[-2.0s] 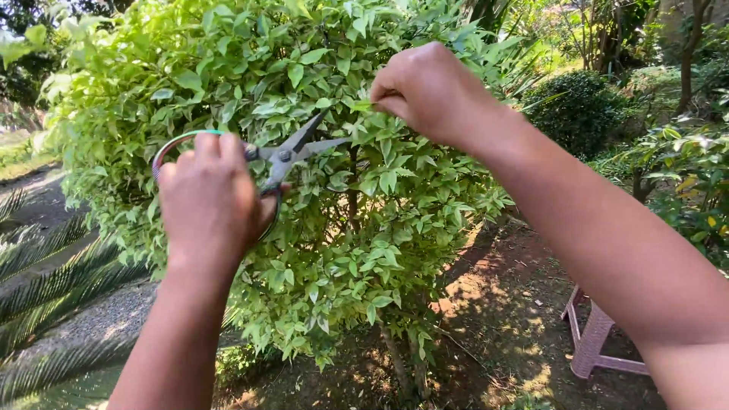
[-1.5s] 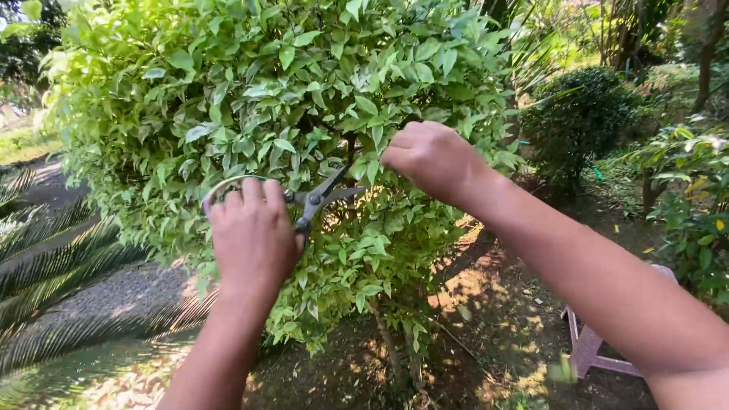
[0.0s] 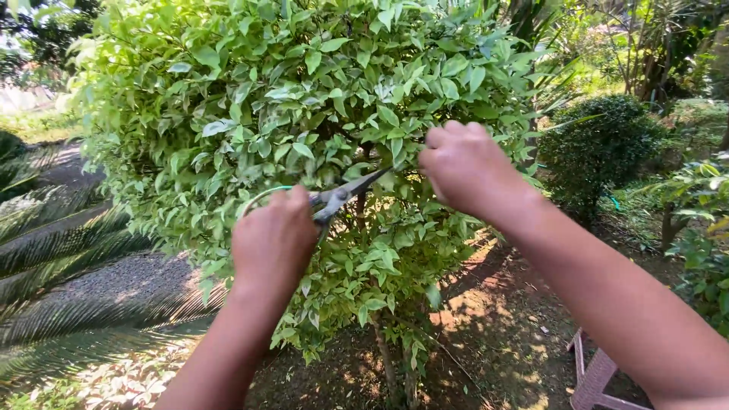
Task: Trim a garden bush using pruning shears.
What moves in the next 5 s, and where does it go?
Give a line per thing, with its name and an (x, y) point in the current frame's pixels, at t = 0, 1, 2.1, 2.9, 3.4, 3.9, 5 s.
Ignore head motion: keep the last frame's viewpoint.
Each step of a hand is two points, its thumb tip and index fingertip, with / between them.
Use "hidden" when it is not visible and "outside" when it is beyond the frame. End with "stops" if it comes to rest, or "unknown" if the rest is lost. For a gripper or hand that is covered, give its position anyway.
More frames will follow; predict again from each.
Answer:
metal pruning shears with iridescent handles: (338, 196) (78, 98) (150, 83) (172, 61) (75, 81) (37, 99) (121, 170)
leafy green sprig: hidden hidden (114, 14) outside (246, 76) hidden hidden
left hand: (299, 214)/(288, 212) (97, 135)/(28, 94) (128, 111)/(116, 89) (146, 86)/(126, 70) (88, 122)/(33, 78) (56, 137)/outside (114, 195)/(90, 184)
right hand: (438, 168)/(432, 168) (141, 29)/outside (130, 34)/(137, 25) (121, 21)/(142, 11) (241, 89)/(263, 88) (167, 121)/(172, 99) (183, 142)/(191, 133)

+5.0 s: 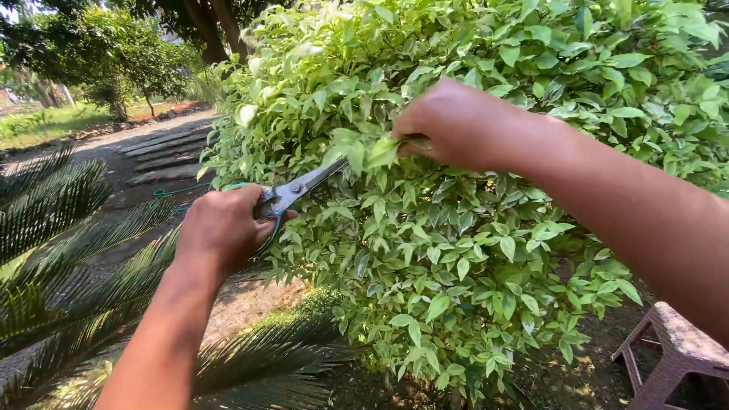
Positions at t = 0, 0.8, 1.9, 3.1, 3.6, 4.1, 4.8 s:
metal pruning shears with iridescent handles: (294, 189) (284, 170) (284, 162) (304, 139) (275, 120) (280, 103) (302, 106)
left hand: (291, 218)/(257, 206) (288, 201)/(242, 170) (296, 193)/(255, 177) (311, 172)/(265, 149) (293, 153)/(233, 140) (296, 141)/(235, 119) (312, 142)/(261, 119)
right hand: (403, 159)/(405, 149) (333, 143)/(328, 119) (427, 107)/(412, 115) (415, 106)/(408, 100) (369, 54)/(359, 30) (354, 36)/(351, 30) (419, 22)/(390, 19)

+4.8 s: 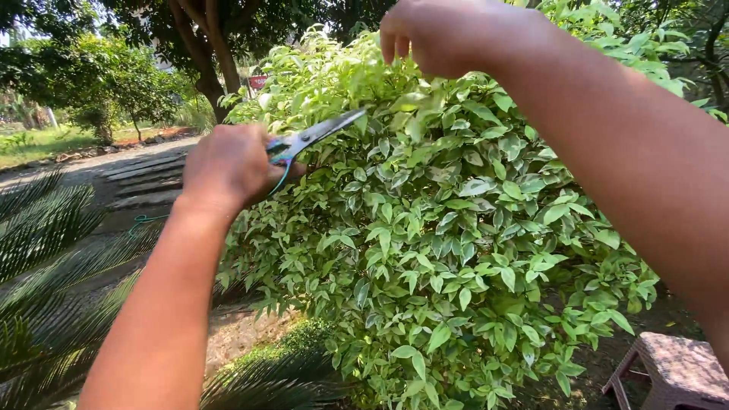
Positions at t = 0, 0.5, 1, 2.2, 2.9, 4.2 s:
metal pruning shears with iridescent handles: (303, 138) (321, 97) (354, 90) (397, 80) (439, 80) (369, 49)
left hand: (311, 172)/(262, 149) (330, 134)/(276, 101) (351, 126)/(317, 123) (391, 115)/(349, 104) (411, 110)/(390, 88) (366, 86)/(318, 41)
right hand: (415, 67)/(387, 63) (384, 61)/(379, 52) (410, 44)/(411, 30) (504, 32)/(511, 34) (496, 63)/(497, 56) (429, 23)/outside

